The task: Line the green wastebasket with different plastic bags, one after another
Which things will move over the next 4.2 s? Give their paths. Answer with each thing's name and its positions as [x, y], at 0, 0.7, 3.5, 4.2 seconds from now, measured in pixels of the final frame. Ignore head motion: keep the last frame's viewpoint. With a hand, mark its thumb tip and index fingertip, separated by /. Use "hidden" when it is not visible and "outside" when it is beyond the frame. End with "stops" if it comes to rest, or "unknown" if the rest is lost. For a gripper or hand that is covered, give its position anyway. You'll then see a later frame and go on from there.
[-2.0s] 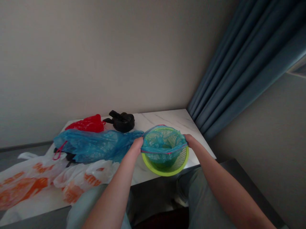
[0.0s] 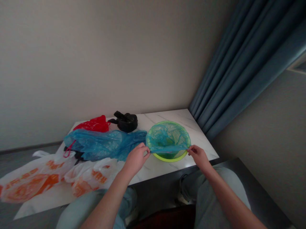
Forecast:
left hand: [149, 153]/[150, 155] [151, 152]/[152, 154] [146, 143]/[147, 147] [155, 145]/[151, 149]
right hand: [186, 148]/[188, 152] [182, 160]/[183, 162] unknown

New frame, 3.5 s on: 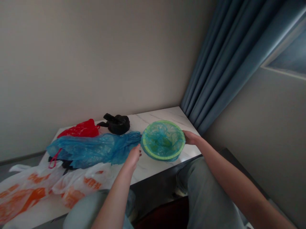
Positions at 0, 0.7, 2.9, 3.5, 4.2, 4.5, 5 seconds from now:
left hand: [140, 144]/[142, 147] [149, 145]/[146, 149] [144, 146]/[145, 150] [143, 144]/[144, 147] [141, 145]/[142, 143] [146, 150]/[145, 149] [144, 148]/[145, 150]

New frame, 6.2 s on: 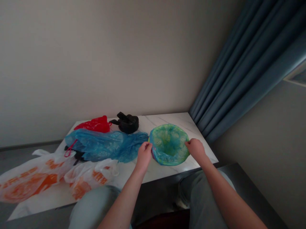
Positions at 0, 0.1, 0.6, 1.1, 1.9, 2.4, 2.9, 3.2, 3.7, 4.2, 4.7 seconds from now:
blue plastic bag with red drawstring: [169, 146] [169, 147] [164, 148] [163, 149] [163, 149] [164, 148] [168, 148] [168, 149] [167, 147] [163, 151] [164, 147]
left hand: [152, 144]/[153, 147] [151, 142]/[150, 143] [143, 143]/[141, 140] [146, 154]/[145, 153] [145, 150]/[143, 155] [147, 145]/[145, 144] [146, 146]/[141, 145] [153, 157]/[151, 163] [150, 156]/[142, 162] [147, 150]/[147, 153] [140, 144]/[139, 138]
right hand: [187, 143]/[189, 147] [186, 147]/[189, 152] [186, 140]/[190, 144] [179, 139]/[179, 141] [182, 137]/[182, 137] [177, 143]/[177, 140] [190, 133]/[188, 136] [183, 136]/[181, 140] [183, 133]/[183, 135] [180, 138]/[179, 145] [182, 135]/[181, 138]

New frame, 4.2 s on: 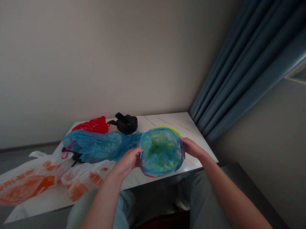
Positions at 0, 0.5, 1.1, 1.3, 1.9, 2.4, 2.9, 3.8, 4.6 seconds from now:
blue plastic bag with red drawstring: [161, 152] [162, 148] [160, 154] [160, 154] [159, 149] [160, 151] [159, 156] [159, 149] [157, 147]
left hand: [144, 151]/[145, 154] [137, 145]/[137, 139] [133, 147]/[130, 141] [137, 160]/[136, 156] [135, 152]/[132, 150] [137, 144]/[136, 148] [146, 155]/[144, 159] [136, 148]/[136, 140] [125, 146]/[124, 142]
right hand: [178, 138]/[177, 145] [181, 135]/[179, 139] [185, 135]/[185, 142] [183, 132]/[181, 135] [179, 133]/[182, 136] [186, 132]/[185, 134] [182, 135]/[181, 136] [186, 138]/[185, 133] [187, 133]/[183, 131]

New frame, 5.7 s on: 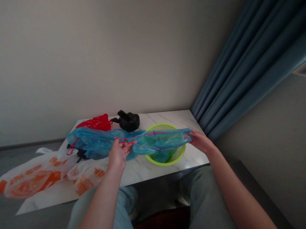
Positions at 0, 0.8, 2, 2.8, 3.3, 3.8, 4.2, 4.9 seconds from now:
left hand: [120, 137]/[124, 145] [116, 134]/[132, 140] [114, 139]/[122, 137] [112, 139]/[114, 145] [120, 139]/[121, 145] [134, 141]/[135, 143] [129, 139]/[129, 142] [136, 139]/[126, 126]
right hand: [189, 133]/[186, 133] [185, 134]/[183, 137] [184, 135]/[186, 135] [185, 134]/[188, 137] [196, 126]/[197, 128] [191, 129]/[193, 130] [189, 137]/[186, 128] [193, 128]/[194, 126]

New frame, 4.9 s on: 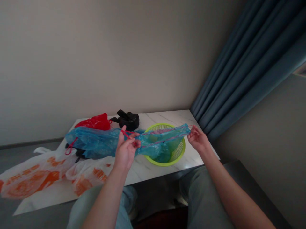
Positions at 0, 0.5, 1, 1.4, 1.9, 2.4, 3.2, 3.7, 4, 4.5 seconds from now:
blue plastic bag with red drawstring: [161, 142] [161, 149] [161, 142] [163, 150] [165, 158] [165, 160] [164, 158] stops
left hand: [135, 139]/[125, 126] [139, 138]/[130, 128] [134, 138]/[129, 132] [136, 135]/[139, 130] [160, 140]/[162, 143] [159, 140]/[162, 139] [158, 138]/[157, 133] [155, 137]/[158, 138] [162, 140]/[159, 142] [158, 140]/[160, 140]
right hand: [193, 128]/[194, 126] [189, 129]/[186, 126] [194, 127]/[196, 124] [182, 129]/[180, 126] [165, 136]/[164, 137] [158, 141]/[158, 144] [157, 137]/[160, 144] [158, 136]/[156, 138] [158, 135]/[158, 132] [159, 138]/[162, 134]

